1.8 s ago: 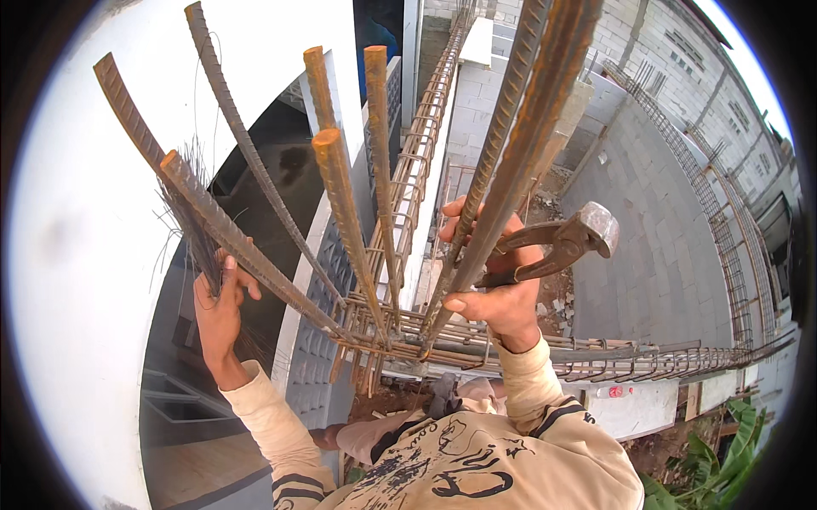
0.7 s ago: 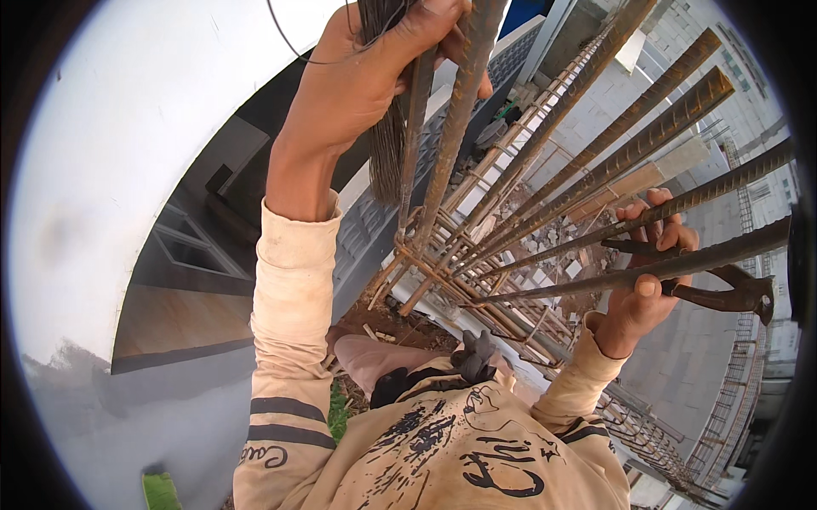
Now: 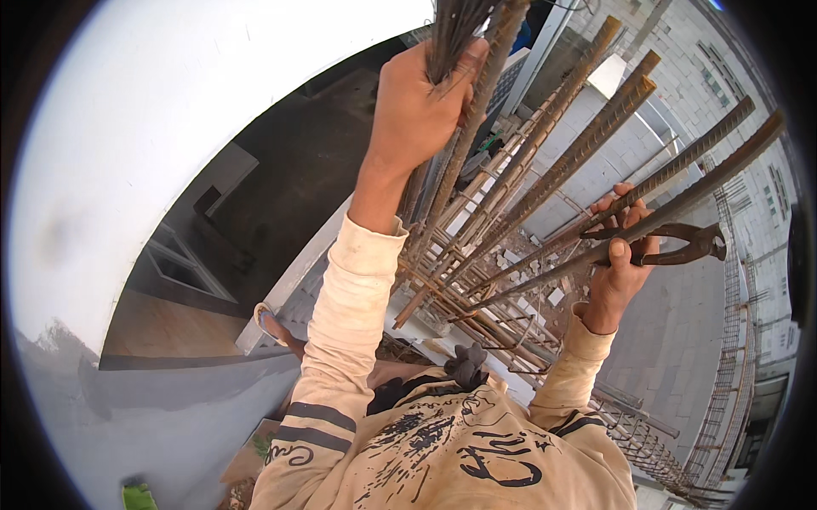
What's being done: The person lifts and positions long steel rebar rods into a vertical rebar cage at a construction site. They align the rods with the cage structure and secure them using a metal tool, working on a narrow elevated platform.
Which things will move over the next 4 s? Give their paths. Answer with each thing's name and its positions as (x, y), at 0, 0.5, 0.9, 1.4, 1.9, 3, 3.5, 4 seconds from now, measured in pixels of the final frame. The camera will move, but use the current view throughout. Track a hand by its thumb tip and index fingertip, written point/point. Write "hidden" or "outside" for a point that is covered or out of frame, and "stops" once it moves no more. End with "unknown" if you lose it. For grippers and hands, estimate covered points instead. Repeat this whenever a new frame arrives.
bundle of thin tie wires: (440, 74) (519, 29) (496, 32) (408, 62) (320, 36) hidden hidden hidden
rusty steel pincers: (664, 245) (652, 278) (645, 295) (637, 310) (574, 337) (606, 417) (601, 411) (597, 420)
left hand: (486, 47)/(482, 70) (575, 35)/(549, 30) (558, 36)/(534, 31) (428, 49)/(437, 58) (362, 29)/(369, 48) unknown
right hand: (619, 241)/(628, 201) (675, 173)/(657, 152) (682, 169)/(661, 136) (629, 302)/(624, 303) (567, 352)/(578, 345) (601, 415)/(605, 424) (593, 417)/(594, 423) (593, 423)/(597, 423)

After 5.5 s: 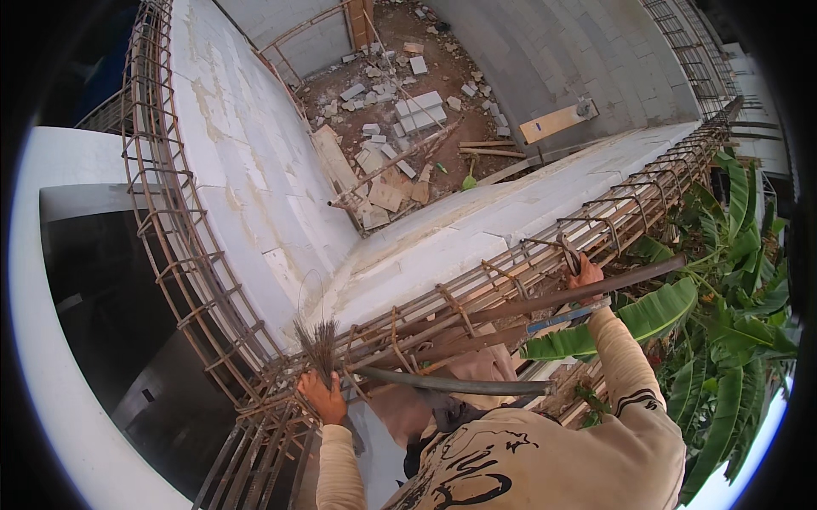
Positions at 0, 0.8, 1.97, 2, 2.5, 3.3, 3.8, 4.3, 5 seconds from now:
bundle of thin tie wires: (325, 380) (331, 361) (319, 358) (318, 357) (310, 353) (475, 342) (503, 305) (574, 408) (651, 362)
rusty steel pincers: (571, 259) hidden (592, 221) (592, 218) (588, 230) (585, 226) (577, 222) (585, 230) (483, 219)
left hand: (333, 373)/(319, 370) (337, 343)/(330, 351) (324, 334)/(318, 341) (324, 334)/(318, 340) (318, 334)/(307, 338) (462, 345)/(459, 334) (502, 305)/(485, 308) (560, 409)/(556, 403) (646, 371)/(642, 366)
right hand: (565, 268)/(578, 256) (598, 226)/(600, 218) (589, 230)/(591, 227) (589, 230)/(592, 226) (580, 242)/(580, 238) (580, 243)/(567, 230) (569, 230)/(558, 223) (577, 238)/(567, 230) (468, 238)/(475, 235)

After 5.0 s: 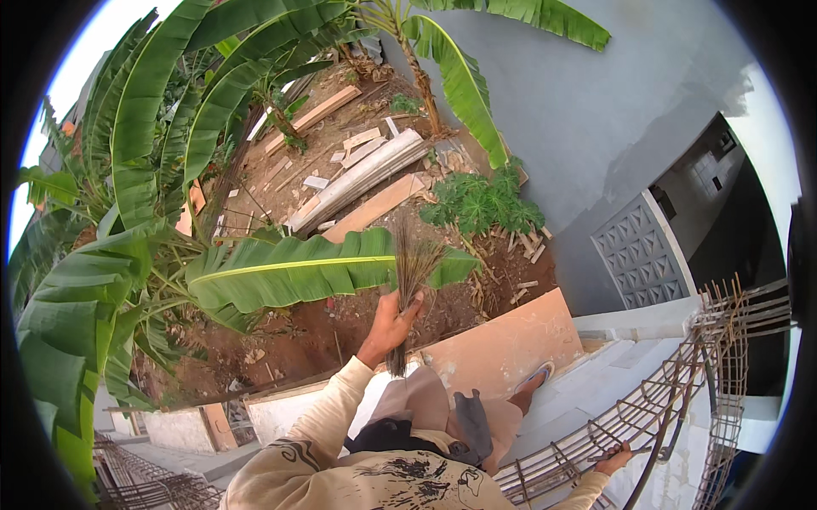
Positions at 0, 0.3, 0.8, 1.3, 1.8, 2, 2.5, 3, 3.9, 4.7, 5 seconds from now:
bundle of thin tie wires: (405, 303) (408, 346) (320, 348) (293, 383) (281, 359) (300, 357) (281, 339) (266, 333) (415, 330) (591, 472) (593, 475)
rusty steel pincers: (615, 455) (628, 450) (635, 439) (630, 446) (538, 487) (468, 445) (326, 392) (333, 395) (427, 392) (575, 472) (584, 477)
left hand: (424, 294)/(426, 300) (431, 340)/(434, 341) (321, 327)/(329, 327) (283, 343)/(291, 349) (254, 321)/(267, 312) (276, 318)/(292, 314) (260, 311)/(284, 298) (235, 320)/(276, 280) (379, 330)/(404, 309) (356, 353)/(358, 353) (350, 359)/(351, 356)
right hand: (627, 442)/(624, 445) (638, 436)/(633, 443) (637, 426)/(632, 433) (642, 435)/(633, 432) (556, 473)/(552, 473) (446, 447)/(451, 446) (316, 417)/(334, 389) (336, 417)/(350, 408) (419, 408)/(439, 405) (563, 465)/(570, 476) (574, 469)/(574, 483)

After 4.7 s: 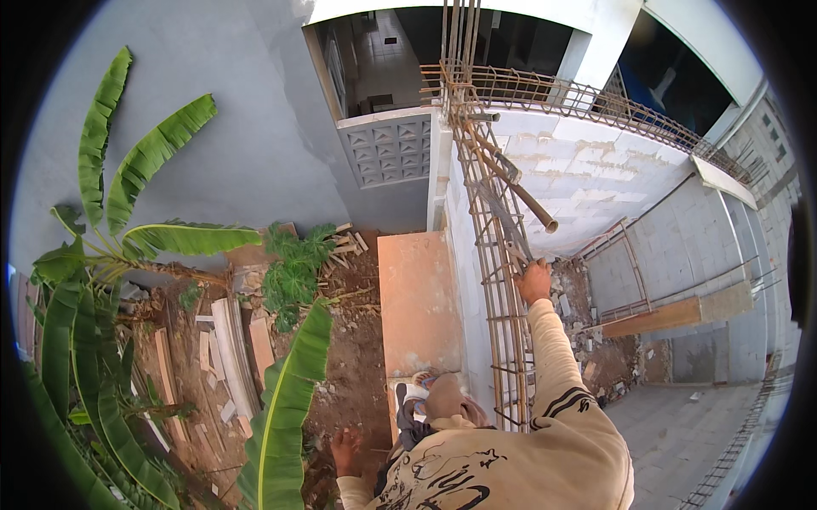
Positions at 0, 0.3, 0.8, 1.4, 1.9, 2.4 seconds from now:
bundle of thin tie wires: (520, 251) (520, 250) (508, 231) (508, 229) (516, 243) (516, 243)
rusty steel pincers: (526, 265) (532, 256) (519, 234) (522, 232) (541, 234) (579, 194)
left hand: (346, 430)/(350, 428) (350, 436)/(352, 435) (356, 448)/(356, 447) (366, 457)/(370, 457) (357, 458)/(358, 458) (362, 470)/(364, 469)
right hand: (514, 276)/(529, 270) (518, 266)/(537, 267) (503, 246)/(527, 233) (516, 230)/(528, 235) (531, 233)/(543, 234) (580, 183)/(587, 185)

